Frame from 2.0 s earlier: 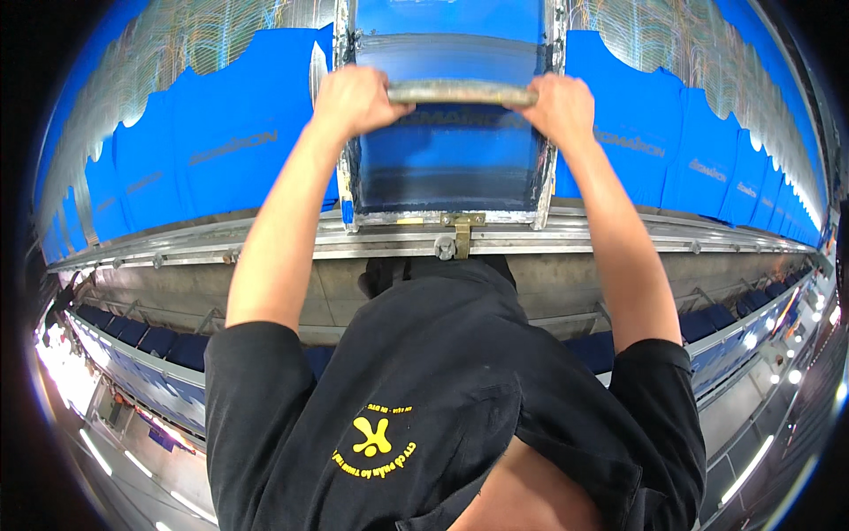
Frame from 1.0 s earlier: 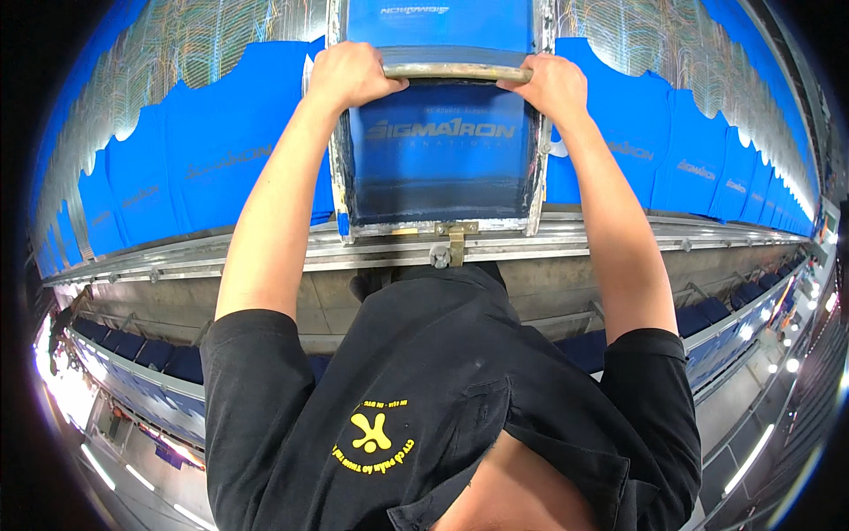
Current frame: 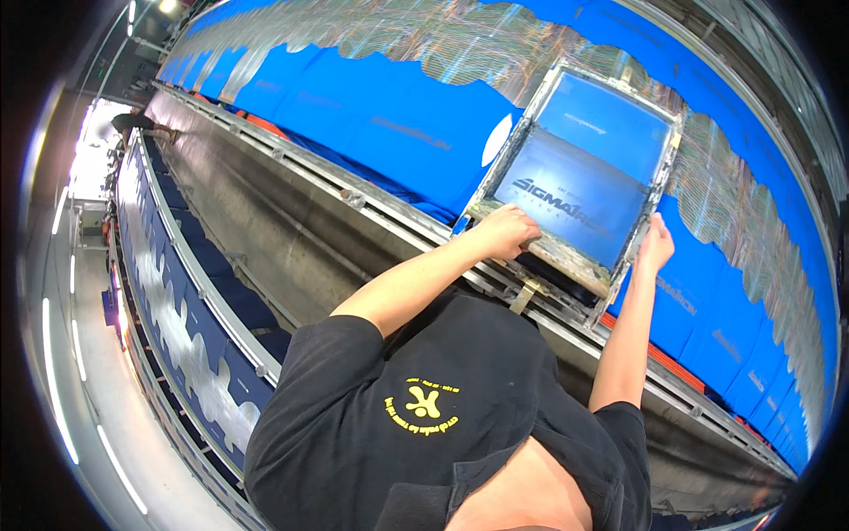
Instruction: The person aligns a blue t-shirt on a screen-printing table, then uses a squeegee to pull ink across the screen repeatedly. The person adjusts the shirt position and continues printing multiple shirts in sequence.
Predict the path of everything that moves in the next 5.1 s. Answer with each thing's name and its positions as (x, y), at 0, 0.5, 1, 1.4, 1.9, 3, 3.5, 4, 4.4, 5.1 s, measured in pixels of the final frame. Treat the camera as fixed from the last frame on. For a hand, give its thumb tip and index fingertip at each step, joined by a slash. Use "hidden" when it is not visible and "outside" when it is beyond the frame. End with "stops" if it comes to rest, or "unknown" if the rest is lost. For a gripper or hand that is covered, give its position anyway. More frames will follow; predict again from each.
wooden squeegee: (550, 250) (412, 178) (422, 117) (438, 113) (391, 174) (445, 102) (401, 167) (436, 103) (444, 106) (412, 135)
metal-framed printing screen: (577, 179) (434, 100) (431, 94) (433, 89) (429, 101) (413, 86) stops
left hand: (514, 245)/(536, 234) (392, 181)/(411, 166) (403, 118)/(422, 109) (422, 113)/(435, 105) (372, 177)/(390, 166) (414, 98)/(406, 88) (367, 162)/(368, 146) (406, 100)/(390, 92) (413, 102)/(403, 91) (381, 132)/(367, 122)
right hand: (655, 213)/(652, 216) (536, 150)/(545, 149) (519, 142)/(524, 144) (513, 138)/(522, 140) (513, 139)/(524, 141) (470, 117)/(489, 115) (436, 198)/(440, 182) (463, 120)/(480, 120) (473, 122)/(488, 119) (439, 156)/(457, 156)

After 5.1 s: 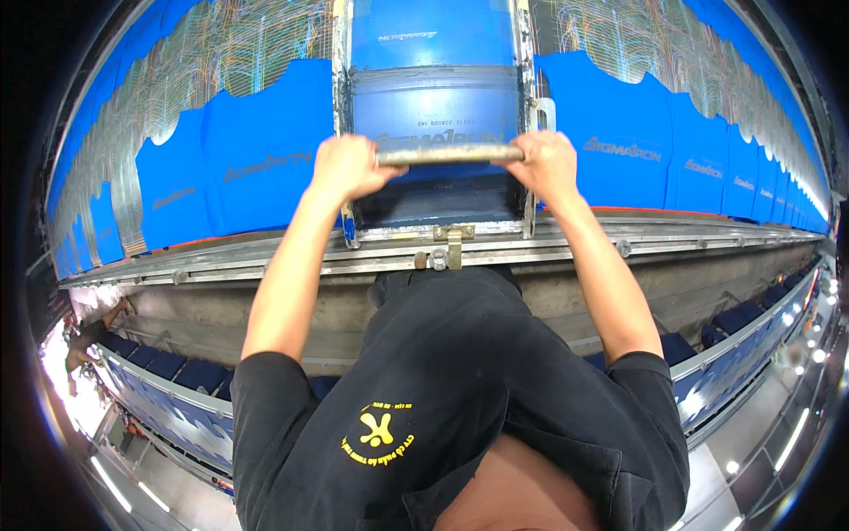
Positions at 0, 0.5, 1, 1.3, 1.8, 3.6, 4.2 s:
wooden squeegee: (448, 155) (430, 71) (445, 197) (439, 225) (339, 249) (205, 249) (213, 172)
metal-framed printing screen: (435, 90) (435, 90) (435, 90) (426, 111) (358, 112) (266, 132) (332, 109)
left hand: (403, 173)/(365, 169) (402, 102)/(369, 95) (405, 212)/(382, 198) (403, 216)/(380, 198) (363, 223)/(371, 193) (256, 242)/(259, 220) (218, 154)/(253, 142)
right hand: (496, 163)/(520, 156) (491, 94)/(511, 84) (508, 206)/(514, 189) (545, 119)/(549, 113) (498, 81)/(507, 73) (365, 101)/(373, 100) (479, 108)/(481, 103)

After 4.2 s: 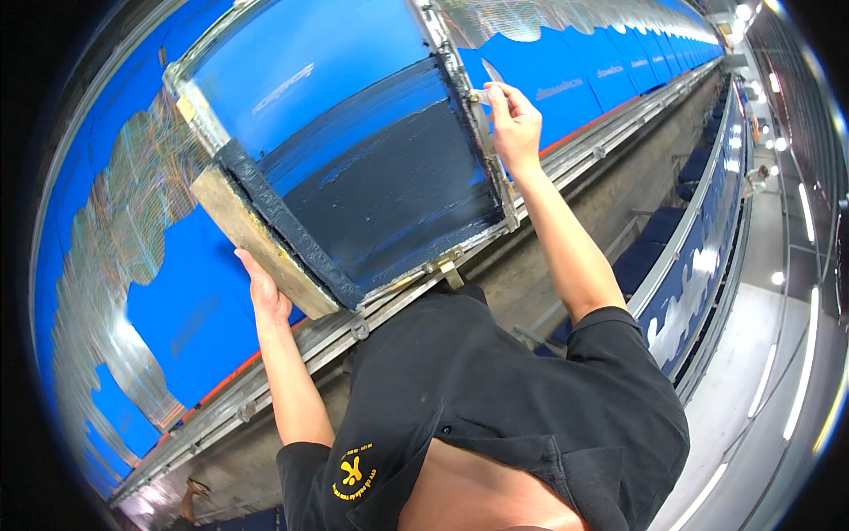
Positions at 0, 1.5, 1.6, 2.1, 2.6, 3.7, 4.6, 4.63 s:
wooden squeegee: (272, 239) (415, 97) (432, 71) (439, 85) (436, 88) (423, 88) stops
metal-framed printing screen: (352, 146) (462, 143) stops
left hand: (236, 248)/(261, 227) (413, 62)/(384, 77) (439, 43)/(399, 55) (445, 84)/(404, 84) (444, 87)/(409, 81) (363, 289)/(362, 282) (292, 380)/(287, 371) (292, 380)/(289, 372)
right hand: (491, 89)/(484, 88) (588, 122)/(582, 119) (612, 158)/(605, 156) (588, 311)/(580, 314) (592, 283)/(584, 287) (397, 157)/(343, 211) (235, 351)/(233, 353) (237, 350)/(235, 353)

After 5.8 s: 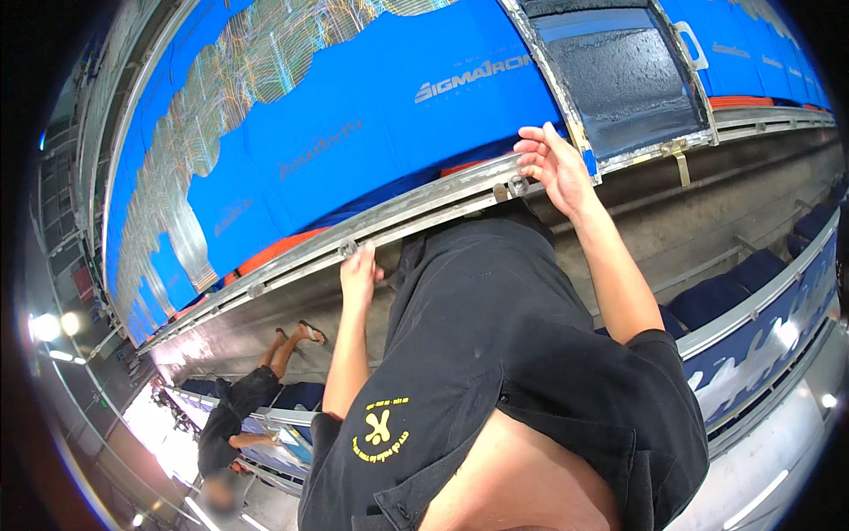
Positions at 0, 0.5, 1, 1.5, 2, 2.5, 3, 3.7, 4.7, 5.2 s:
blue printed t-shirt: (321, 149) (321, 149) (321, 149) (321, 149) (321, 149) (321, 149) (308, 147) (313, 131) (330, 150) (328, 146)
left hand: (371, 245)/(374, 267) (391, 299)/(396, 310) (370, 298)/(370, 313) (300, 236)/(307, 236) (330, 203)/(336, 204) (389, 129)/(390, 125) (393, 112)/(395, 108) (391, 107)/(403, 105) (387, 116)/(396, 110) (376, 118)/(378, 117)
right hand: (550, 124)/(523, 132) (518, 134)/(498, 144) (441, 166)/(448, 160) (416, 162)/(426, 163) (420, 161)/(429, 162) (455, 134)/(464, 137) (412, 170)/(419, 172) (388, 176)/(397, 172) (399, 172)/(404, 171) (388, 173)/(394, 174)

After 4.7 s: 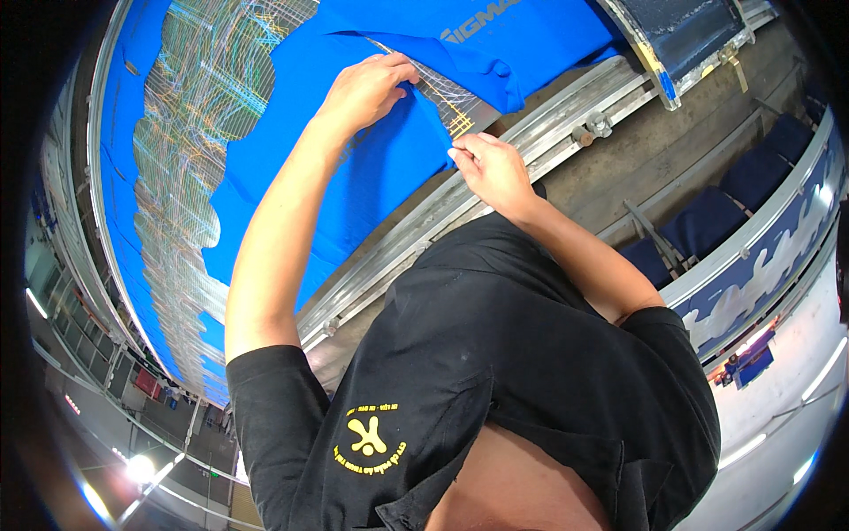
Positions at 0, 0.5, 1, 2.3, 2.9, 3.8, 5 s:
blue printed t-shirt: (348, 159) (344, 156) (353, 159) (371, 157) (339, 159) (331, 169) (323, 176)
left hand: (403, 91)/(410, 80) (389, 99)/(390, 96) (404, 102)/(414, 94) (416, 83)/(428, 68) (492, 173)/(480, 135) (350, 278)/(346, 269) (302, 259)/(300, 250)
right hand: (452, 153)/(455, 148) (442, 160)/(447, 157) (452, 154)/(459, 148) (478, 126)/(484, 129) (456, 128)/(455, 98) (450, 141)/(450, 98) (344, 218)/(356, 212)

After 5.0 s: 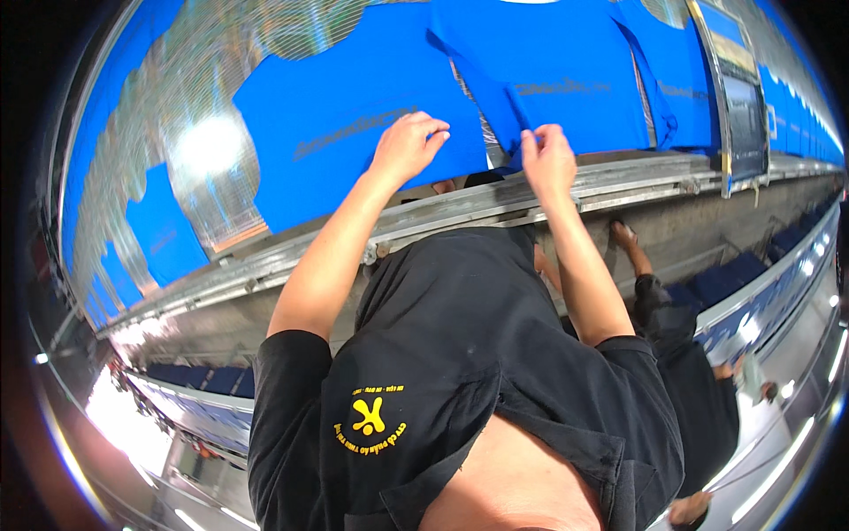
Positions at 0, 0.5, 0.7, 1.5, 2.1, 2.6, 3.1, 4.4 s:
blue printed t-shirt: (342, 133) (332, 131) (329, 129) (324, 115) (321, 113) (323, 109) (326, 105) (351, 133)
left hand: (446, 136)/(444, 128) (462, 104)/(474, 101) (457, 105)/(472, 103) (438, 102)/(448, 103) (439, 112)/(454, 106) (445, 111)/(449, 108) (448, 107)/(452, 107) (490, 180)/(485, 134)
right hand: (527, 132)/(537, 136) (472, 172)/(480, 173) (452, 177)/(457, 178) (453, 177)/(461, 177) (457, 181)/(468, 179) (456, 173)/(460, 175) (462, 168)/(460, 175) (520, 155)/(529, 157)

